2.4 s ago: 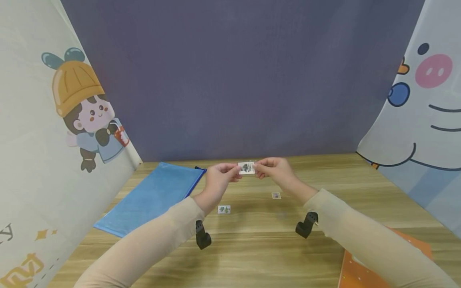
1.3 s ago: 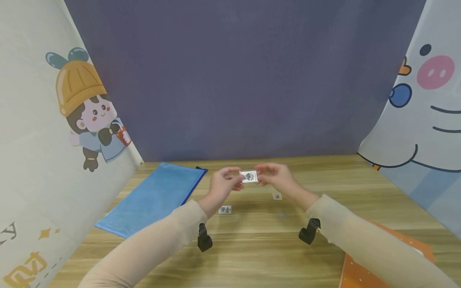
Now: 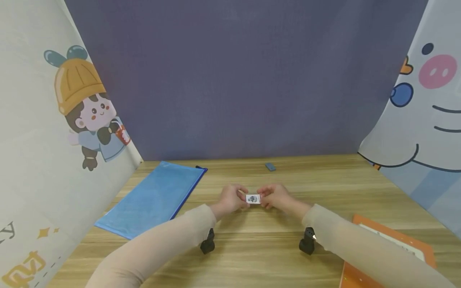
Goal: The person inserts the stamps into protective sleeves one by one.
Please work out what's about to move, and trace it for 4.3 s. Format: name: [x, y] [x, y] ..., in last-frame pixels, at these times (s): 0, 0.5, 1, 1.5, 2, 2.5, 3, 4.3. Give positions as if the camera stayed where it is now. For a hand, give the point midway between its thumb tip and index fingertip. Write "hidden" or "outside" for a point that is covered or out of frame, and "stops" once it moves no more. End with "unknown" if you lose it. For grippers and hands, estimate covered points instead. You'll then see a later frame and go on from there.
left hand: [250, 201] [250, 207] [250, 208] [250, 208] [250, 208] [251, 203] [270, 209] [283, 219]
right hand: [262, 199] [261, 204] [261, 206] [261, 206] [266, 194] [276, 184] [279, 191] [282, 197]

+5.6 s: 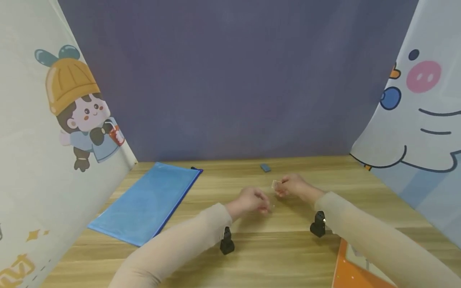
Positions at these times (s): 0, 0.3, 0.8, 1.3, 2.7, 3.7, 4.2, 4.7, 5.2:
small beige stamp: [276, 186] [275, 178] [270, 171] [265, 170] [259, 165] [256, 170] stops
small clear protective sleeve: [271, 208] [268, 201] [258, 185] [255, 179] [252, 171] stops
left hand: [272, 206] [270, 198] [262, 182] [256, 178] [253, 171] stops
right hand: [278, 189] [276, 181] [272, 173] [267, 171] [261, 168] [259, 175] stops

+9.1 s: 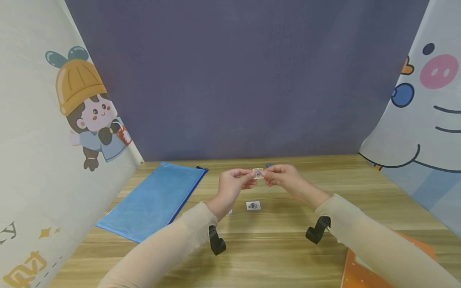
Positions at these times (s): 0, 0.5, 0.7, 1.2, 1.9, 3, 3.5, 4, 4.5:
small beige stamp: [258, 173] [258, 174] [257, 174] [258, 176] [264, 179] [281, 193] [281, 200] stops
small clear protective sleeve: [258, 173] [258, 174] [257, 174] [258, 176] [264, 179] [281, 193] [281, 200] stops
left hand: [256, 174] [257, 174] [256, 174] [257, 175] [264, 181] [281, 196] [282, 204] stops
right hand: [264, 175] [265, 176] [267, 175] [266, 174] [272, 177] [286, 194] [286, 202] stops

